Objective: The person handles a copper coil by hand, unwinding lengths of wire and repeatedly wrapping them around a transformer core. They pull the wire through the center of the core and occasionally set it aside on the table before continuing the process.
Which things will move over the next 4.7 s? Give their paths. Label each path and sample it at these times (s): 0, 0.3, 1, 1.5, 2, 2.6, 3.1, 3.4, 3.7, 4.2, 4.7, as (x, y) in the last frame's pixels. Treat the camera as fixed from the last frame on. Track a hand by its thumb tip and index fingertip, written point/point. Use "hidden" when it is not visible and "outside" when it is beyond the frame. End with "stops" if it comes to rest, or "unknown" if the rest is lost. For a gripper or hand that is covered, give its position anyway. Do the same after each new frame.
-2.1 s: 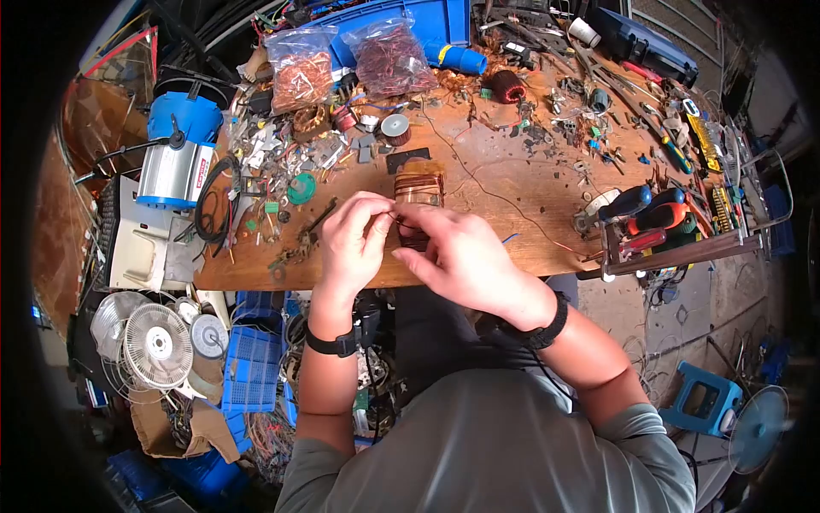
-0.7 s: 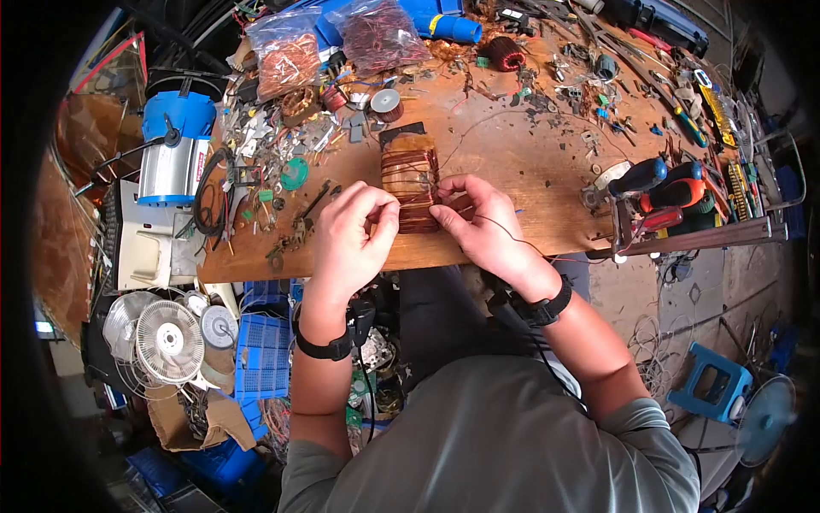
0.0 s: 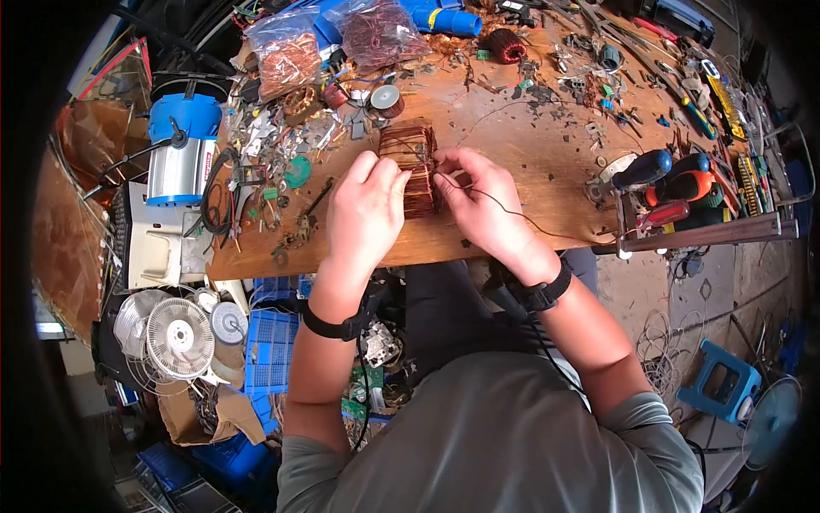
length of copper wire: (493, 200) (494, 189) (483, 200) (480, 187) (436, 154) (512, 146) (488, 161) (445, 143) (483, 121) (481, 175) (495, 232)
left hand: (401, 173)/(391, 181) (405, 169)/(387, 167) (405, 170)/(413, 151) (407, 160)/(392, 152) (391, 141)/(387, 131) (398, 138)/(405, 127) (411, 143)/(413, 122) (409, 142)/(409, 126) (401, 149)/(401, 129) stops
right hand: (437, 180)/(438, 162) (432, 170)/(439, 162) (437, 167)/(441, 158) (436, 161)/(439, 163) (432, 157)/(437, 148) (435, 165)/(439, 152) (504, 151)/(503, 152) (459, 147)/(457, 134) (511, 121)/(508, 112) (446, 157)/(432, 124) (394, 462)/(368, 447)

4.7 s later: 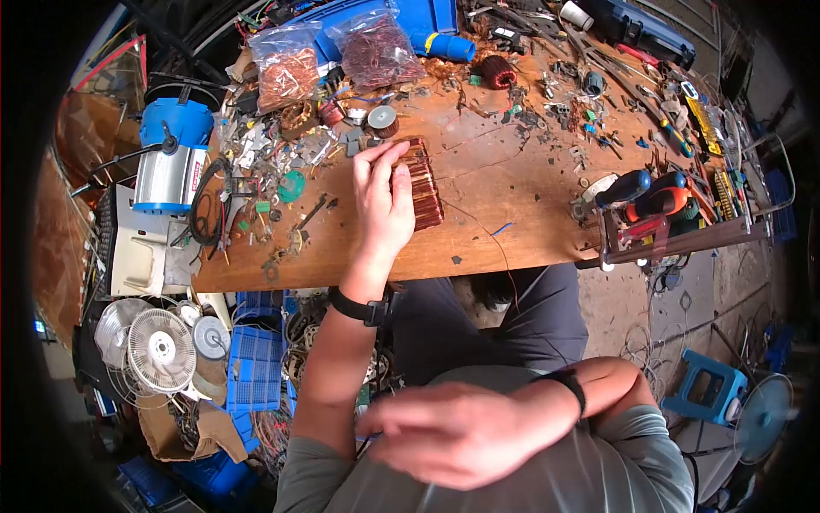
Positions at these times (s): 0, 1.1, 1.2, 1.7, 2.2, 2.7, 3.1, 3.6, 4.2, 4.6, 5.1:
copper-wound toroidal transformer core: (419, 183) (424, 203) (424, 203) (425, 201) (421, 196) (416, 199) (415, 196) stops
length of copper wire: (497, 244) (522, 245) (519, 246) (452, 188) (493, 146) (444, 191) (498, 154) (444, 183) (493, 145) (481, 145) (479, 141)
left hand: (404, 167)/(405, 148) (518, 326)/(552, 286) (515, 315)/(540, 271) (437, 230)/(395, 174) (440, 230)/(394, 173) (432, 229)/(390, 173) (437, 223)/(391, 167) (429, 221)/(390, 164) stops
right hand: (408, 464)/(382, 450) (413, 299)/(402, 277) (428, 277)/(416, 251) (455, 193)/(453, 176) (527, 129)/(526, 133) (450, 195)/(452, 182) (555, 147)/(556, 145) (452, 193)/(449, 182) (444, 201)/(436, 166) (513, 134)/(517, 137) (449, 201)/(446, 170)

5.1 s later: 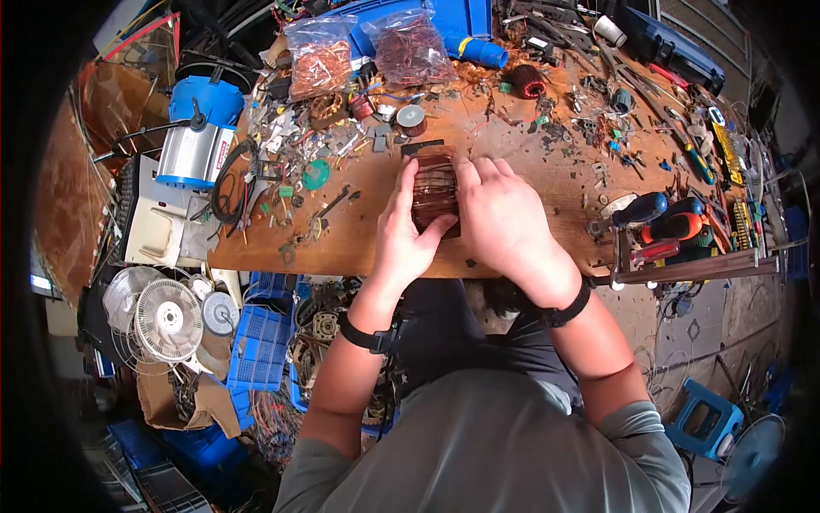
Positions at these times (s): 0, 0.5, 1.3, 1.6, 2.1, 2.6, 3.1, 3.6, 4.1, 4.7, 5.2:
copper-wound toroidal transformer core: (434, 192) (434, 191) (430, 190) (435, 193) (420, 176) (426, 193) (422, 192) (433, 189) (433, 188) (427, 193) (421, 191)
length of copper wire: (502, 149) (515, 145) (492, 143) (467, 171) (471, 168) (476, 164) (492, 126) (493, 206) (484, 180) (484, 166) (543, 221)
left hand: (451, 219)/(414, 160) (454, 221)/(414, 165) (446, 220)/(412, 161) (453, 221)/(412, 163) (450, 211)/(408, 160) (451, 217)/(411, 160) (456, 217)/(407, 161) (451, 215)/(422, 189) (451, 210)/(439, 191) (437, 216)/(430, 198) (435, 207)/(410, 183)
right hand: (468, 204)/(468, 174) (574, 131)/(576, 113) (458, 209)/(454, 181) (476, 179)/(478, 177) (441, 251)/(419, 209) (511, 158)/(513, 157) (612, 101)/(616, 97) (535, 160)/(518, 141) (498, 219)/(498, 206) (463, 202)/(456, 197) (489, 217)/(487, 216)

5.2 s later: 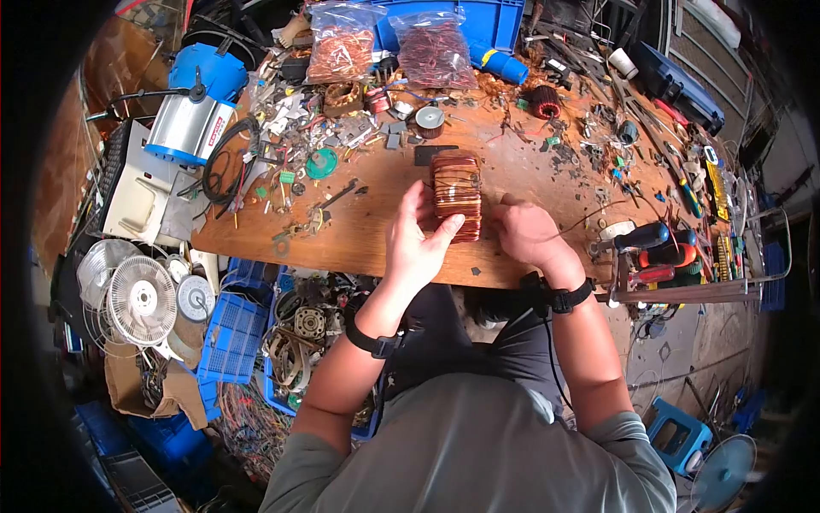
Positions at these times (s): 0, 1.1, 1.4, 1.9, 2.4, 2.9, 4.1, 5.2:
copper-wound toroidal transformer core: (456, 196) (456, 190) (457, 192) (458, 191) (458, 190) (458, 190) (457, 190) (452, 174)
length of copper wire: (551, 237) (516, 188) (495, 171) (506, 209) (510, 218) (501, 178) (523, 168) (522, 186)
left hand: (457, 213)/(432, 185) (456, 200)/(455, 188) (457, 202)/(456, 188) (457, 200)/(457, 189) (458, 200)/(457, 191) (457, 197)/(458, 187) (435, 201)/(430, 180) (441, 220)/(458, 207)
right hand: (500, 228)/(497, 227) (522, 223)/(520, 215) (486, 207)/(485, 205) (531, 214)/(531, 210) (546, 230)/(548, 229) (504, 208)/(510, 187) (384, 207)/(383, 194) (324, 152)/(324, 150)

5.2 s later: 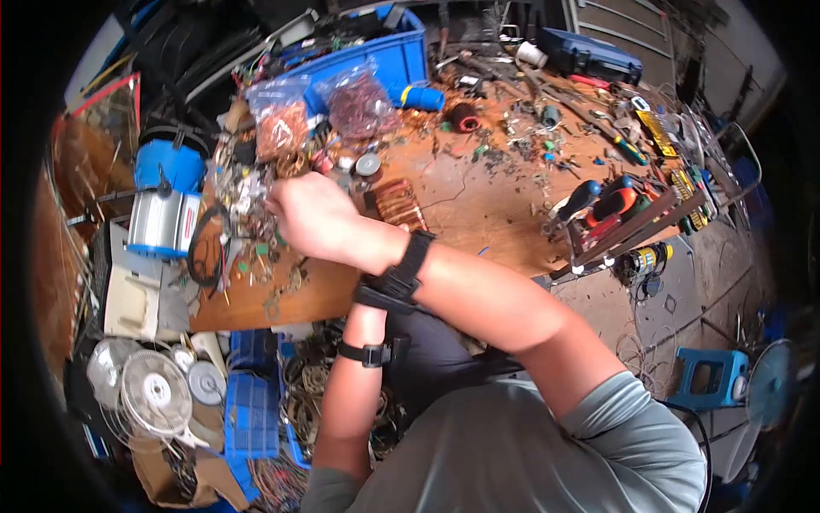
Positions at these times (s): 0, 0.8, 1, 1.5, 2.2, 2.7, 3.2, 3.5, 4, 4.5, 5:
copper-wound toroidal transformer core: (398, 206) (399, 206) (403, 215) (410, 234) (405, 211) (405, 218) stops
length of copper wire: (451, 195) (352, 156) (415, 144) (386, 158) (352, 175) (449, 267) (449, 252) (432, 196) (446, 225) (440, 212) (363, 218)
left hand: (401, 248)/(413, 233) (404, 219)/(403, 215) (406, 218)/(405, 210) (404, 215)/(405, 213) (411, 223)/(398, 220) (408, 224)/(401, 220) (408, 225)/(397, 224) (410, 223)/(395, 220) (402, 231)/(375, 246) (404, 230)/(378, 244) (353, 220)/(338, 235)
right hand: (283, 214)/(284, 212) (336, 117)/(329, 131) (444, 9)/(434, 12) (357, 197)/(376, 194) (346, 163)/(343, 162) (445, 150)/(455, 126) (466, 262)/(468, 252) (455, 204)/(455, 205) (476, 233)/(474, 233) (470, 202)/(481, 198) (427, 206)/(421, 197)

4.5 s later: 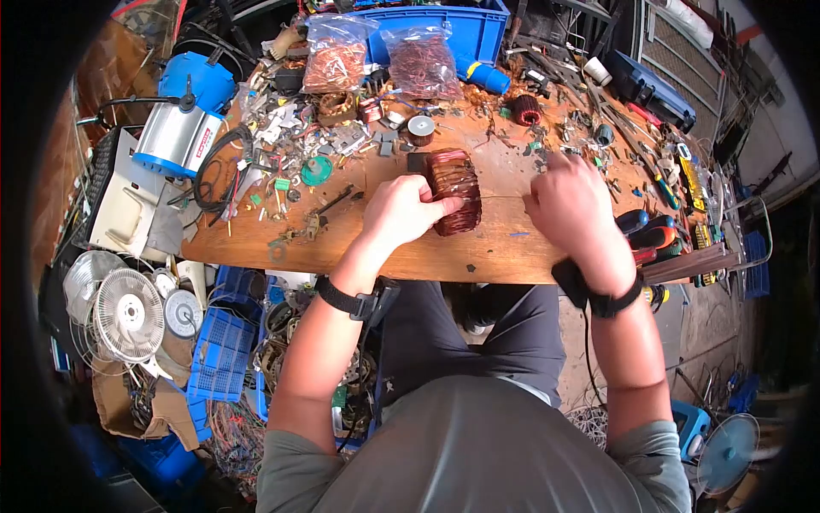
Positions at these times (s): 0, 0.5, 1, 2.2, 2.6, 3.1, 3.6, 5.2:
copper-wound toroidal transformer core: (455, 191) (452, 196) (453, 206) (456, 187) (457, 179) (453, 172) (455, 175) (448, 154)
length of copper wire: (507, 196) (419, 179) hidden (411, 146) (449, 99) (426, 125) (421, 138) (180, 111)
left hand: (454, 203)/(420, 211) (409, 178)/(386, 190) (468, 181)/(400, 112) (474, 201)/(427, 151) (473, 196)/(422, 148) (467, 180)/(424, 144) (470, 183)/(422, 143) (463, 187)/(428, 152)
right hand: (534, 196)/(544, 195) (482, 185)/(476, 174) (460, 156)/(459, 147) (415, 143)/(410, 141) (499, 2)/(490, 1) (425, 128)/(433, 128) (428, 139)/(431, 141) (318, 321)/(373, 171)

